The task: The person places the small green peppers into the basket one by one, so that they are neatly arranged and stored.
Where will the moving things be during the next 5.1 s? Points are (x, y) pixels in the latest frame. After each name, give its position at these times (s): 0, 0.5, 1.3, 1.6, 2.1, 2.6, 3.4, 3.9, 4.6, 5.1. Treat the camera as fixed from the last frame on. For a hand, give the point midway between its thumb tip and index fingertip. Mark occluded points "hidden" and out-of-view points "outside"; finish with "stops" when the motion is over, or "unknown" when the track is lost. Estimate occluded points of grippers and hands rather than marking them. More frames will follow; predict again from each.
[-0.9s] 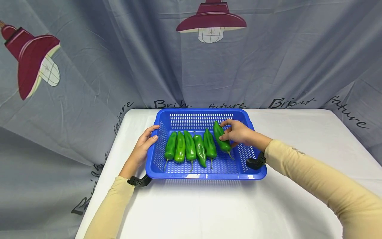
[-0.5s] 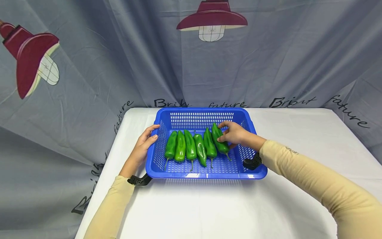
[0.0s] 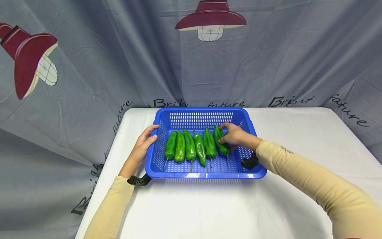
right hand: (223, 135) (223, 137) (225, 135) (229, 122) (252, 103) (268, 108) (264, 119) (259, 122) (253, 123) (252, 122)

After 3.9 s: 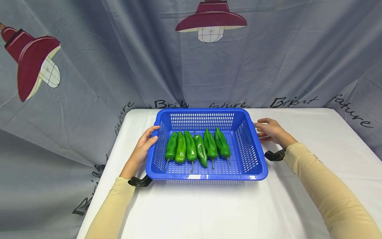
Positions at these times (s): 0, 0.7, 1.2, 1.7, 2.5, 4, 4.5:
small green pepper: hidden hidden hidden hidden (258, 118) (236, 126) (230, 134)
right hand: (261, 123) (255, 124) (253, 122) (252, 122) (263, 110) (237, 117) (230, 125)

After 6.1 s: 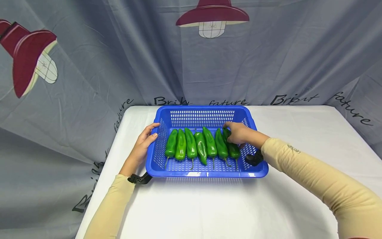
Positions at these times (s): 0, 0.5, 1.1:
right hand: (230, 133) (232, 131) (240, 118)

